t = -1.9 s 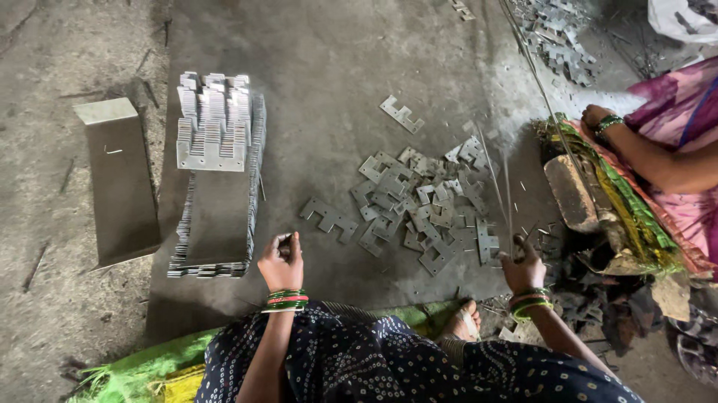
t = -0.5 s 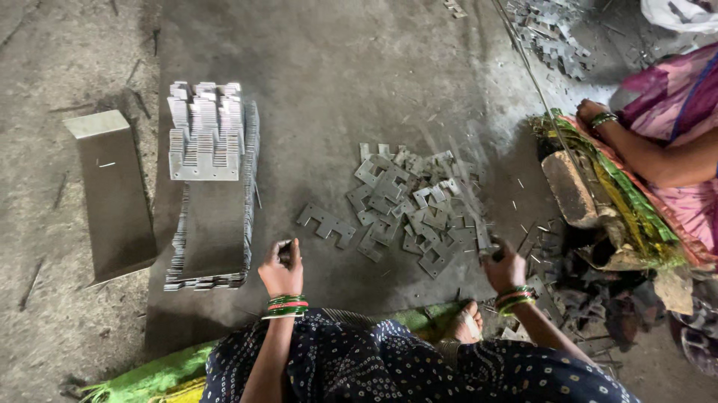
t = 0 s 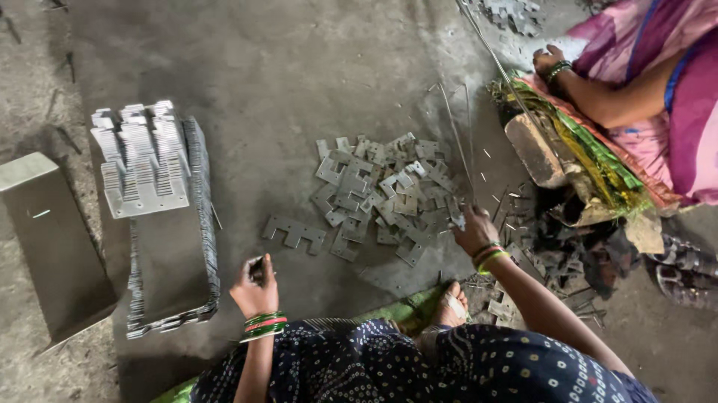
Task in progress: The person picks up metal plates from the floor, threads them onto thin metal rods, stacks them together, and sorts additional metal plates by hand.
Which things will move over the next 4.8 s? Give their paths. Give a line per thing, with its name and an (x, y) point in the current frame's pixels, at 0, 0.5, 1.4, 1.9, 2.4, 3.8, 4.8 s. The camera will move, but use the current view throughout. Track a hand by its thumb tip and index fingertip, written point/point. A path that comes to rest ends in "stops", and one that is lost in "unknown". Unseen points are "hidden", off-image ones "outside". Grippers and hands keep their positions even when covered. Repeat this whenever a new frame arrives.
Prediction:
small stack of notched metal plates: hidden hidden (301, 259) (309, 265) (310, 259) (315, 249) (320, 249)
left hand: (266, 256)/(265, 261) (266, 257)/(265, 262) (282, 243)/(304, 238) (288, 241)/(313, 240) (289, 236)/(312, 235) (307, 246)/(308, 242) (297, 240)/(315, 233)
right hand: (455, 226)/(464, 207) (459, 226)/(470, 216) (381, 187)/(368, 172) (376, 186)/(355, 185) (381, 194)/(354, 185) (411, 208)/(406, 201) (422, 216)/(420, 201)

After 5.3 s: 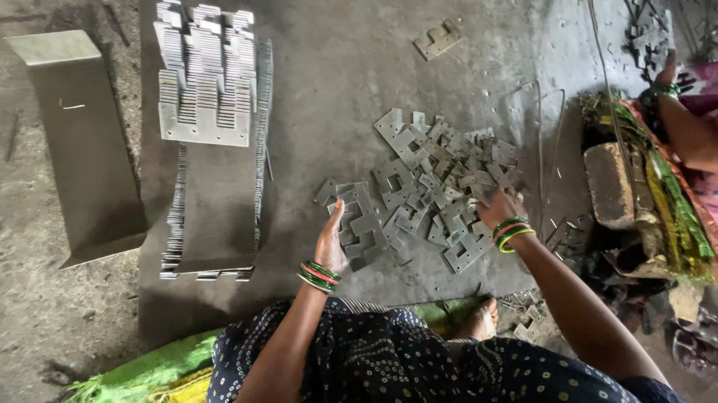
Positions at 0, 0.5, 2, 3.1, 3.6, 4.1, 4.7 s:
small stack of notched metal plates: (359, 226) (356, 230) (361, 231) (355, 233) (360, 227) (359, 244) (357, 253)
left hand: (337, 212)/(339, 200) (337, 210)/(347, 203) (364, 217)/(363, 214) (349, 212)/(354, 209) (350, 228)/(356, 217) (367, 237)/(365, 230) (358, 239)/(357, 226)
right hand: (474, 204)/(490, 194) (463, 219)/(472, 201) (473, 230)/(447, 217) (399, 252)/(394, 234) (431, 221)/(414, 206) (423, 258)/(421, 246) (428, 264)/(427, 237)

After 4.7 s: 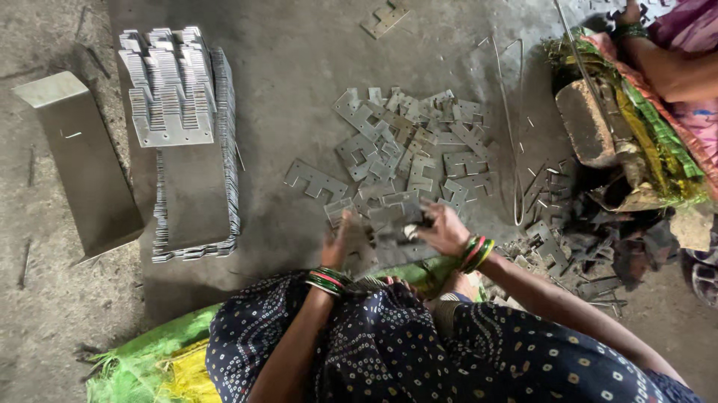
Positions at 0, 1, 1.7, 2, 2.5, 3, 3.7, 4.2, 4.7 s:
small stack of notched metal plates: (352, 229) (359, 229) (361, 230) (362, 231) (357, 233) (355, 234) (363, 230) (364, 233) (368, 234)
left hand: (348, 216)/(351, 207) (333, 214)/(352, 208) (342, 210)/(365, 217) (343, 211)/(368, 218) (340, 214)/(364, 221) (338, 216)/(363, 224) (348, 215)/(361, 216) (349, 214)/(363, 216) (351, 210)/(374, 219)
right hand: (418, 230)/(413, 205) (471, 175)/(463, 157) (471, 187)/(457, 165) (465, 179)/(464, 171) (468, 162)/(469, 151) (463, 167)/(462, 158) (438, 207)/(432, 187) (449, 224)/(431, 210) (428, 208)/(412, 195)

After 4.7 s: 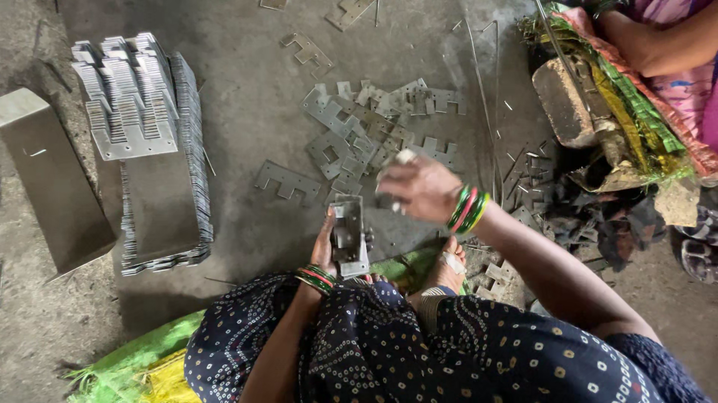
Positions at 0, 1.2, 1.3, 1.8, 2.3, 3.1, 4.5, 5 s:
right hand: (406, 205)/(388, 193) (430, 228)/(419, 205) (428, 231)/(415, 201) (423, 236)/(411, 206) (411, 213)/(414, 175) (474, 221)/(477, 211) (463, 229)/(459, 195) (467, 226)/(454, 207)

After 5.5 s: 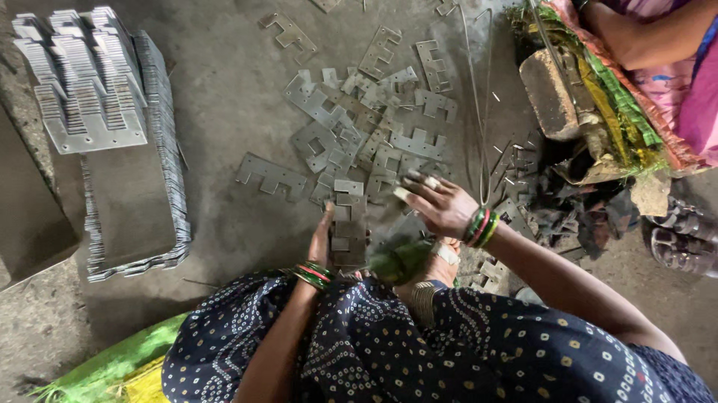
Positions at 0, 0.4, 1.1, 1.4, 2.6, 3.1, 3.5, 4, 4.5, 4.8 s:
small stack of notched metal plates: (349, 224) (342, 225) (342, 225) (339, 225) (334, 224) (338, 227) (326, 224) stops
notched metal hinge plate: (393, 213) (199, 84) stops
left hand: (328, 208)/(355, 215) (333, 218)/(344, 216) (327, 221)/(337, 211) (319, 218)/(322, 207) (347, 228)/(346, 220) (325, 214)/(335, 213) (335, 223)/(344, 226) (327, 224)/(340, 218) stops
right hand: (430, 201)/(411, 189) (434, 188)/(417, 176) (436, 190)/(420, 183) (422, 182)/(412, 164) (439, 187)/(425, 159) (398, 194)/(369, 182) (396, 186)/(383, 179) (409, 215)/(416, 189) (399, 206)/(416, 176) (399, 205)/(423, 174)

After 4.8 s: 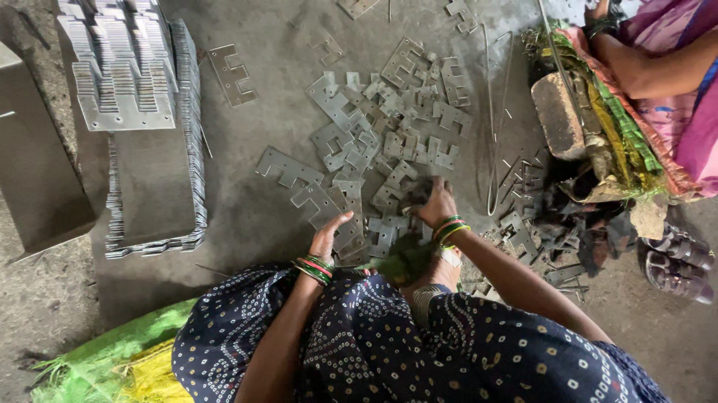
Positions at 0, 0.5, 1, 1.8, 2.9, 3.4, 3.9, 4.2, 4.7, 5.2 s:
small stack of notched metal plates: (337, 217) (337, 216) (335, 215) (331, 220) (320, 214) (325, 215) (325, 211) (330, 213) (360, 186) (393, 211)
dark notched metal hinge plate: hidden hidden hidden hidden (394, 176) (383, 189) (282, 33) stops
left hand: (339, 219)/(349, 214) (337, 220)/(347, 214) (331, 220)/(343, 213) (323, 217)/(333, 204) (317, 218)/(328, 211) (322, 218)/(332, 209) (322, 218)/(334, 212) (321, 213)/(339, 218) (359, 212)/(355, 195) (377, 231)/(375, 204)
right hand: (410, 209)/(436, 181) (402, 205)/(427, 173) (393, 207)/(421, 175) (387, 214)/(403, 179) (381, 211)/(387, 192) (402, 192)/(391, 164) (412, 197)/(400, 182) (385, 211)/(376, 210) (408, 211)/(415, 180) (398, 237)/(407, 190)

